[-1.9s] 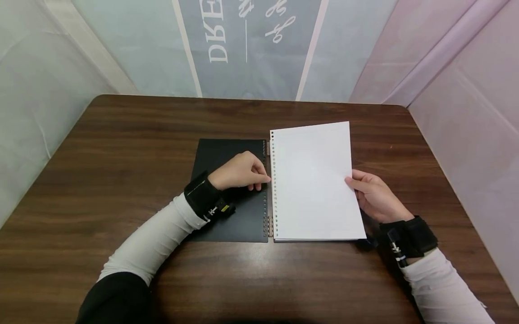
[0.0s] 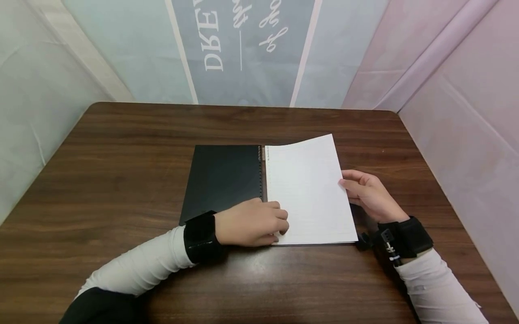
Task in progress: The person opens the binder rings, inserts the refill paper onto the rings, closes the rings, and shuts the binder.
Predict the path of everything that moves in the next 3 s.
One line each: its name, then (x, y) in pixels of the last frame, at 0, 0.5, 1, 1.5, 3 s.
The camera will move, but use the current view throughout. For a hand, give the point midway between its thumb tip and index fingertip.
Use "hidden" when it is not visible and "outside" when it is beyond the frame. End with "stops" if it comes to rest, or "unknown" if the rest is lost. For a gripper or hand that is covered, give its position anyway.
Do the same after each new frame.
left hand: (280, 239) (274, 152) (277, 155) (277, 158) (271, 133)
right hand: (343, 178) (347, 175) (350, 171) (351, 169) (315, 140)

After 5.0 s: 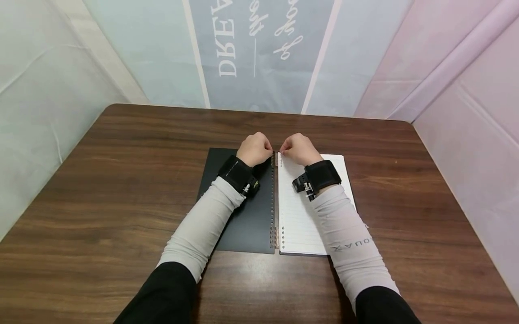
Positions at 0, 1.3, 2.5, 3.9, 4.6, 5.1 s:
left hand: (275, 151) (278, 151) (275, 154) (275, 166) (275, 167) (271, 166)
right hand: (286, 152) (286, 153) (288, 154) (286, 165) (288, 164) (294, 163)

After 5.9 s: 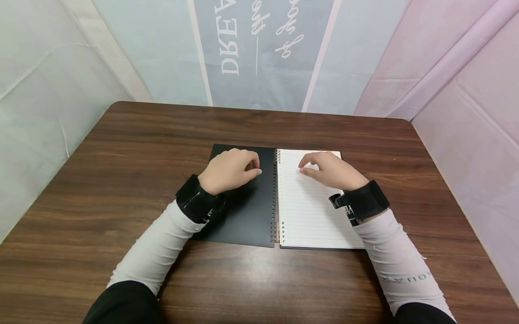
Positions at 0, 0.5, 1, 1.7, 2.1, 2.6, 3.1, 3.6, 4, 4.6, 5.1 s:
left hand: (262, 171) (259, 191) (268, 212) (272, 226) (273, 226) (277, 228) (278, 227) (275, 222) (273, 222) (274, 222) (269, 234)
right hand: (305, 170) (309, 181) (305, 199) (293, 225) (290, 227) (289, 225) (289, 224) (288, 224) (287, 224) (287, 224) (295, 232)

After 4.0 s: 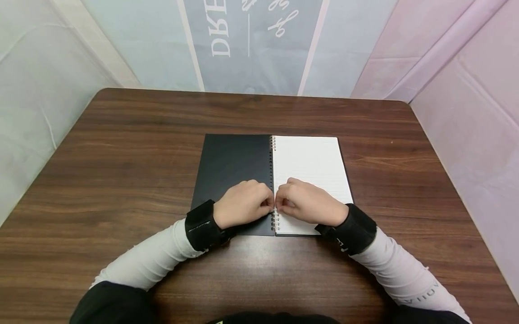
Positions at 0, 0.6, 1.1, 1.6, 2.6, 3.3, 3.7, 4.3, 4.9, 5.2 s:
left hand: (269, 209) (270, 210) (265, 221) (270, 229) (270, 229) (252, 211) (230, 207) (209, 207) (203, 217) (205, 218)
right hand: (284, 211) (283, 212) (291, 219) (288, 232) (287, 230) (295, 184) (301, 170) (314, 158) (321, 165) (322, 165)

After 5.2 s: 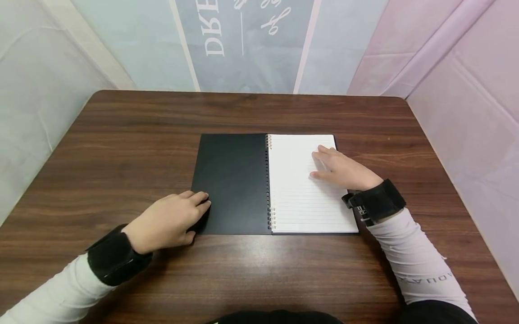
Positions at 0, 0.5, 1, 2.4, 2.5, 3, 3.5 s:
black ring binder: (230, 182) (229, 182) (229, 182) (229, 178) (230, 177) (241, 170) (257, 167)
left hand: (201, 218) (204, 214) (207, 218) (190, 211) (192, 208) (217, 198) (247, 195)

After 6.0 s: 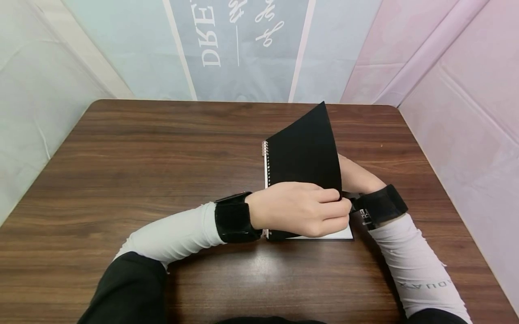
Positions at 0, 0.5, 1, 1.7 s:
black ring binder: (303, 174) (306, 180) (308, 186) hidden
left hand: (343, 213) (352, 221) (357, 229) unknown
right hand: (319, 172) (344, 154) (357, 150) unknown

